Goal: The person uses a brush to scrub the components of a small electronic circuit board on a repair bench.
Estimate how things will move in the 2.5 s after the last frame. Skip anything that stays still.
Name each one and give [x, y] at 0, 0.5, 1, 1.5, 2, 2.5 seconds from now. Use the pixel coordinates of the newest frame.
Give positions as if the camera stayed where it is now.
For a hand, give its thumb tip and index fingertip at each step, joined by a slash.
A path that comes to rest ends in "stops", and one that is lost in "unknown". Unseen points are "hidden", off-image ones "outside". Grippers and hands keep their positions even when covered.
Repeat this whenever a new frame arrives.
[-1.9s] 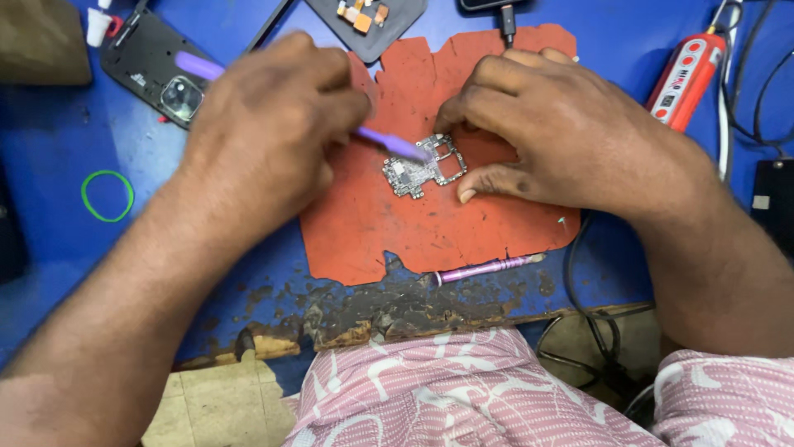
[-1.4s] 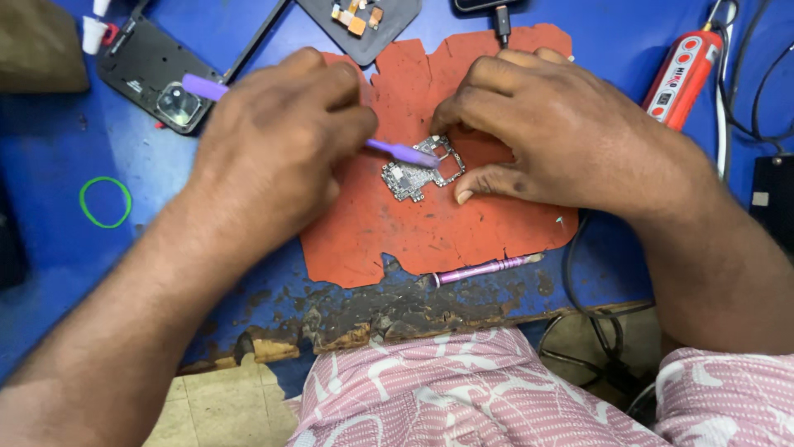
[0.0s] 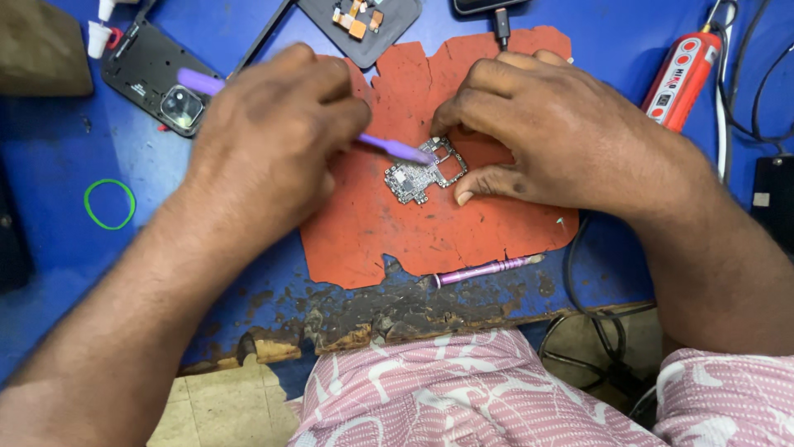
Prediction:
purple toothbrush: [367, 139] [377, 150] [376, 146] [390, 157] [385, 152] [370, 144]
left hand: [332, 144]/[351, 136] [339, 147]/[356, 140] [327, 146]/[342, 136] [349, 144]/[360, 140] [351, 152]/[362, 142] [340, 152]/[348, 145]

